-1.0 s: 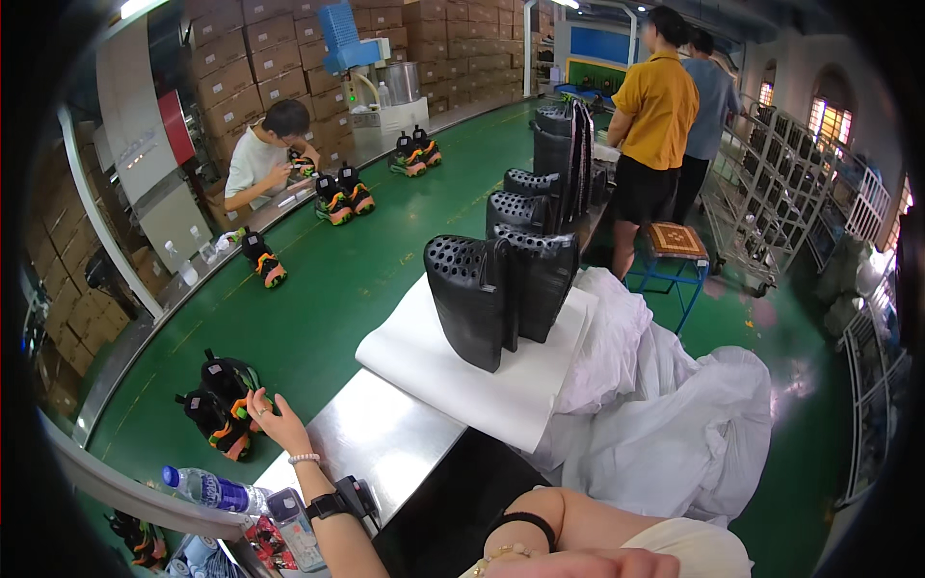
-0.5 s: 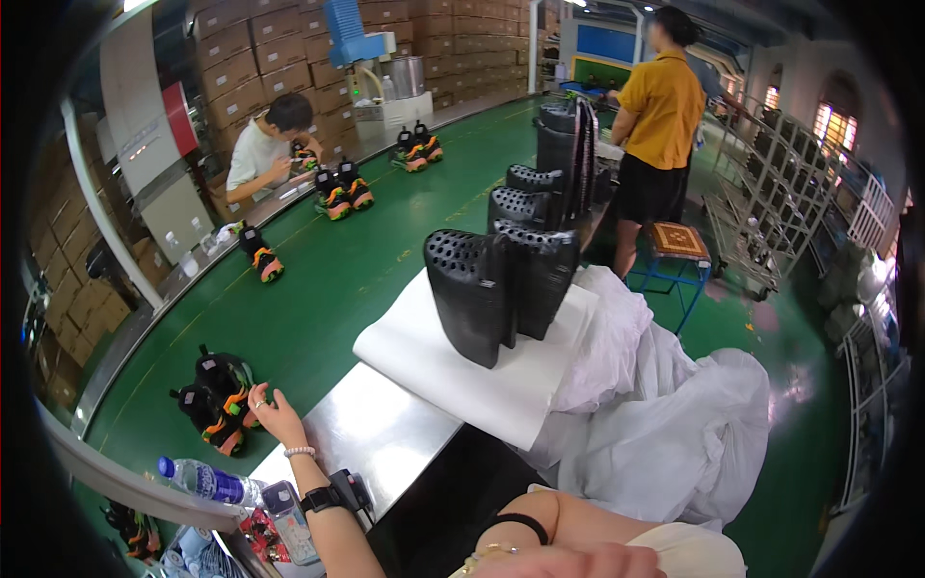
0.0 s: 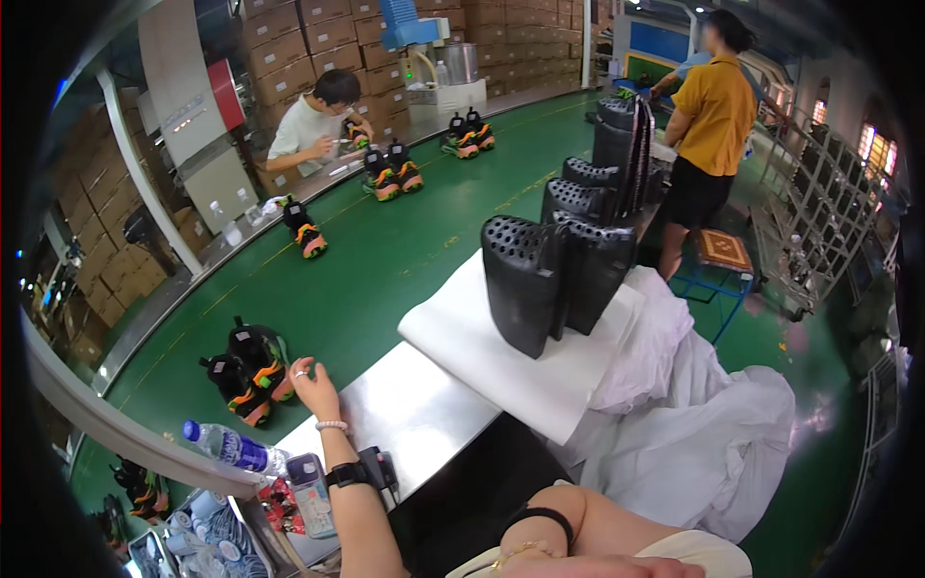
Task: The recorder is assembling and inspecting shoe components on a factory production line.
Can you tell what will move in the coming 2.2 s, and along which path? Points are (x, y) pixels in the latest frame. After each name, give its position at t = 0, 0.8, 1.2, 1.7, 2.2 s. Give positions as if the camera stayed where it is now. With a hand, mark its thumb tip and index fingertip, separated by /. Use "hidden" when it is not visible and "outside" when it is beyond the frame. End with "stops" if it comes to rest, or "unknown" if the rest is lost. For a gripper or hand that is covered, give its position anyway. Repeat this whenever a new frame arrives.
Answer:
black sneaker with orange and green sole: (356, 134) (356, 134) (356, 134) (356, 134) (371, 227)
left hand: (319, 363)/(312, 358) (328, 365)/(322, 361) (329, 364)/(324, 360) (331, 362)/(320, 354) (351, 284)/(331, 262)
right hand: outside outside outside outside (398, 447)/(406, 450)

